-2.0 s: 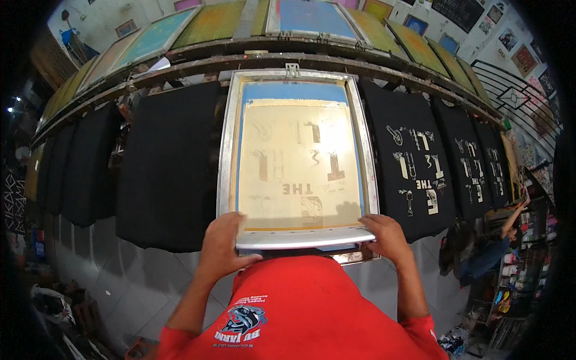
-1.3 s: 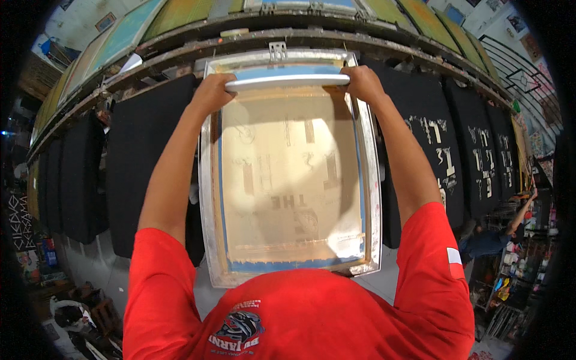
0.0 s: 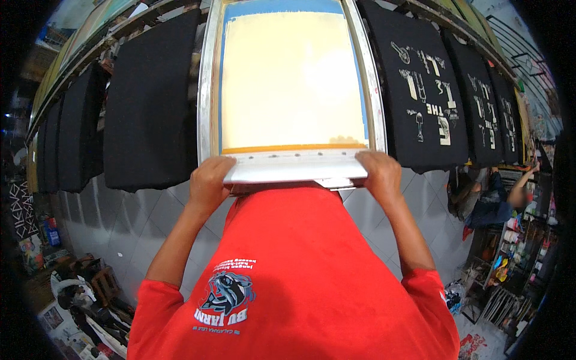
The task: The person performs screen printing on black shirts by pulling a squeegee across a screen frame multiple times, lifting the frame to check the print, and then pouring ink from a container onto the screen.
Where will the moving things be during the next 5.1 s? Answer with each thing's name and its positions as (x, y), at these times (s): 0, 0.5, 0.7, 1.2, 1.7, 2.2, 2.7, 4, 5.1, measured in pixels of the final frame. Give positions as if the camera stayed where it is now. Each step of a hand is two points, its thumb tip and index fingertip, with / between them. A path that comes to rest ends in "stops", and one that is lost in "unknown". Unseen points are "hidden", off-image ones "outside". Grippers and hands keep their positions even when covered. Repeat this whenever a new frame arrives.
aluminum squeegee with orange blade: (294, 166) (297, 155) (297, 168) (293, 84) (287, 4) (298, 168) (296, 178) (288, 40) (297, 169)
left hand: (227, 175)/(232, 159) (224, 168)/(228, 151) (229, 186)/(234, 168) (228, 106)/(234, 83) (232, 18)/(231, 12) (229, 180)/(233, 163) (239, 194)/(238, 176) (228, 58)/(234, 42) (244, 194)/(245, 171)
right hand: (358, 168)/(358, 155) (364, 161)/(365, 148) (362, 174)/(358, 163) (354, 93)/(350, 76) (339, 18)/(343, 10) (366, 176)/(367, 160) (362, 184)/(359, 173) (343, 54)/(340, 37) (351, 186)/(357, 165)

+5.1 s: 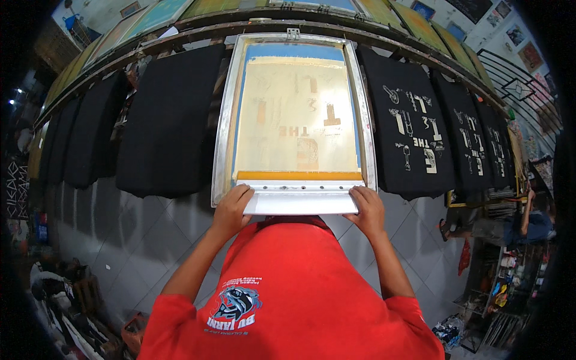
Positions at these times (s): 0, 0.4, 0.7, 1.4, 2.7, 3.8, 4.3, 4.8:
aluminum squeegee with orange blade: (300, 193) (299, 194) (299, 194) (299, 194) (299, 194) (297, 194) (301, 176) (285, 48)
metal screen frame with cream ink and blue border: (295, 117) (294, 119) (293, 120) (281, 114) (278, 113) (278, 119) stops
left hand: (249, 213)/(253, 191) (216, 182)/(211, 178) (212, 172)/(213, 181) (199, 177)/(202, 184) (202, 177)/(201, 187) (198, 188)/(201, 188) (245, 185)/(244, 170) (240, 53)/(241, 45)
right hand: (347, 212)/(352, 192) (371, 185)/(374, 179) (380, 175)/(374, 183) (366, 174)/(360, 179) (365, 168)/(357, 175) (351, 201)/(348, 185) (354, 180)/(350, 169) (326, 60)/(325, 53)

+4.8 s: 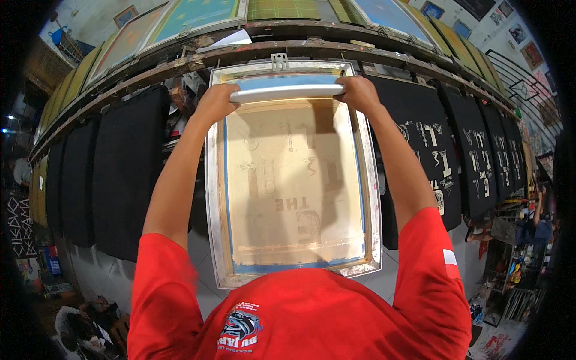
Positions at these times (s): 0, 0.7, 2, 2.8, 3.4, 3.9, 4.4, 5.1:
aluminum squeegee with orange blade: (287, 93) (302, 264) (287, 114) (300, 235) (299, 234) (296, 237) (279, 105) (301, 259)
left hand: (235, 108)/(236, 98) (246, 282)/(248, 274) (235, 127)/(236, 117) (241, 261)/(242, 251) (236, 262)/(239, 251) (236, 246)/(240, 231) (229, 120)/(229, 110) (248, 281)/(249, 271)
right hand: (337, 100)/(336, 90) (356, 263)/(356, 258) (340, 118)/(338, 110) (354, 245)/(358, 239) (362, 246)/(359, 241) (353, 229)/(348, 218) (332, 111)/(330, 100) (354, 266)/(351, 259)

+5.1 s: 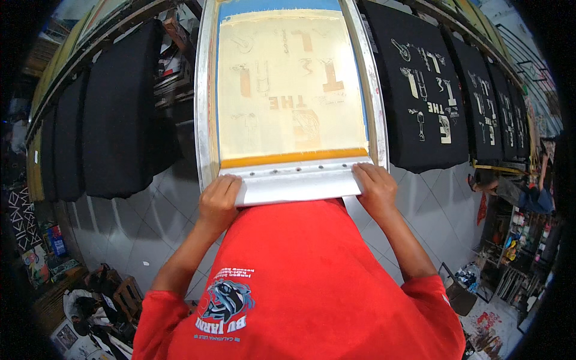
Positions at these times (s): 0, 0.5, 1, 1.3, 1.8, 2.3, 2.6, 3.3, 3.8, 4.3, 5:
aluminum squeegee with orange blade: (298, 177) (299, 180) (294, 104) (285, 32) (304, 107) (314, 150) (306, 153) (319, 153) (267, 149) stops
metal screen frame with cream ink and blue border: (290, 83) (290, 83) (290, 83) (290, 83) (290, 83) (290, 83) (290, 83) (301, 79) (304, 74) (307, 72) (263, 86)
left hand: (236, 194)/(238, 179) (237, 193)/(238, 178) (229, 102)/(232, 83) (230, 34)/(230, 22) (228, 118)/(231, 104) (262, 194)/(258, 172) (258, 193)/(253, 174) (268, 190)/(247, 163) (225, 144)/(220, 149) (217, 149)/(219, 153) (196, 151)/(204, 150)
right hand: (359, 179)/(356, 167) (363, 180)/(358, 164) (352, 88)/(347, 72) (338, 27)/(336, 18) (373, 107)/(369, 92) (361, 180)/(364, 162) (358, 186)/(362, 163) (380, 178)/(393, 156) (394, 143)/(387, 147) (400, 156)/(394, 158) (337, 142)/(337, 145)

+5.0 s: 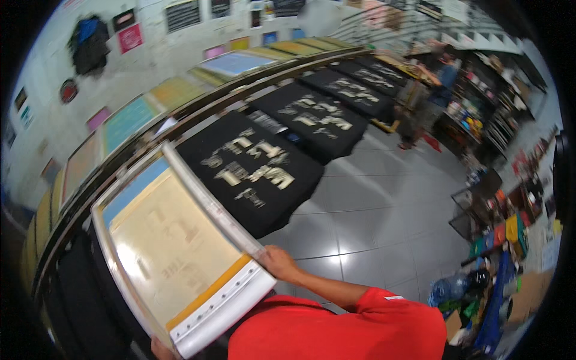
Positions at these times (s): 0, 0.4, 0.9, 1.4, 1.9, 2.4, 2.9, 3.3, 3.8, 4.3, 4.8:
aluminum squeegee with orange blade: (220, 306) (220, 306) (220, 306) (220, 306) (220, 306) (220, 306) (206, 300) (205, 299) (198, 298) (188, 278) (145, 205)
left hand: (153, 332)/(160, 329) (156, 328)/(164, 332) (147, 316)/(154, 323) (153, 316)/(159, 322) (154, 314)/(161, 320) (154, 325)/(158, 324) (152, 324)/(156, 324) (156, 323)/(159, 325) (152, 328)/(138, 325) (147, 302)/(144, 293) (119, 228)/(117, 220)
right hand: (261, 250)/(266, 252) (258, 250)/(264, 255) (248, 249)/(254, 255) (249, 246)/(255, 252) (248, 245)/(255, 250) (261, 254)/(262, 247) (245, 295)/(231, 284) (241, 287)/(226, 278) (224, 277)/(214, 267) (209, 253)/(202, 247) (163, 187)/(160, 182)

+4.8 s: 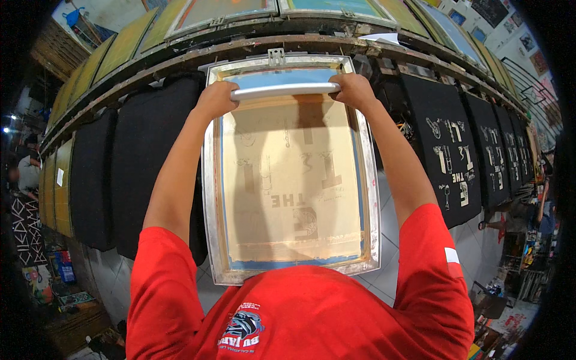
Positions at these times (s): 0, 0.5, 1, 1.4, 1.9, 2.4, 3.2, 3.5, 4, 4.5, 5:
aluminum squeegee with orange blade: (285, 91) (297, 204) (298, 203) (286, 92) (294, 158) (301, 238) (295, 198) (297, 258) (292, 206) (283, 95) (303, 267)
left hand: (235, 102)/(237, 89) (241, 223)/(241, 212) (236, 219)/(235, 209) (235, 106)/(238, 93) (237, 172)/(238, 162) (245, 251)/(243, 241) (239, 216)/(237, 205) (240, 268)/(244, 258) (234, 215)/(239, 204) (232, 108)/(232, 99) (244, 275)/(248, 265)
right hand: (335, 92)/(333, 83) (353, 206)/(349, 191) (360, 202)/(359, 195) (337, 95)/(336, 89) (347, 159)/(347, 153) (355, 239)/(359, 230) (351, 201)/(354, 197) (355, 259)/(352, 251) (345, 216)/(345, 196) (334, 102)/(335, 90) (358, 266)/(357, 257)

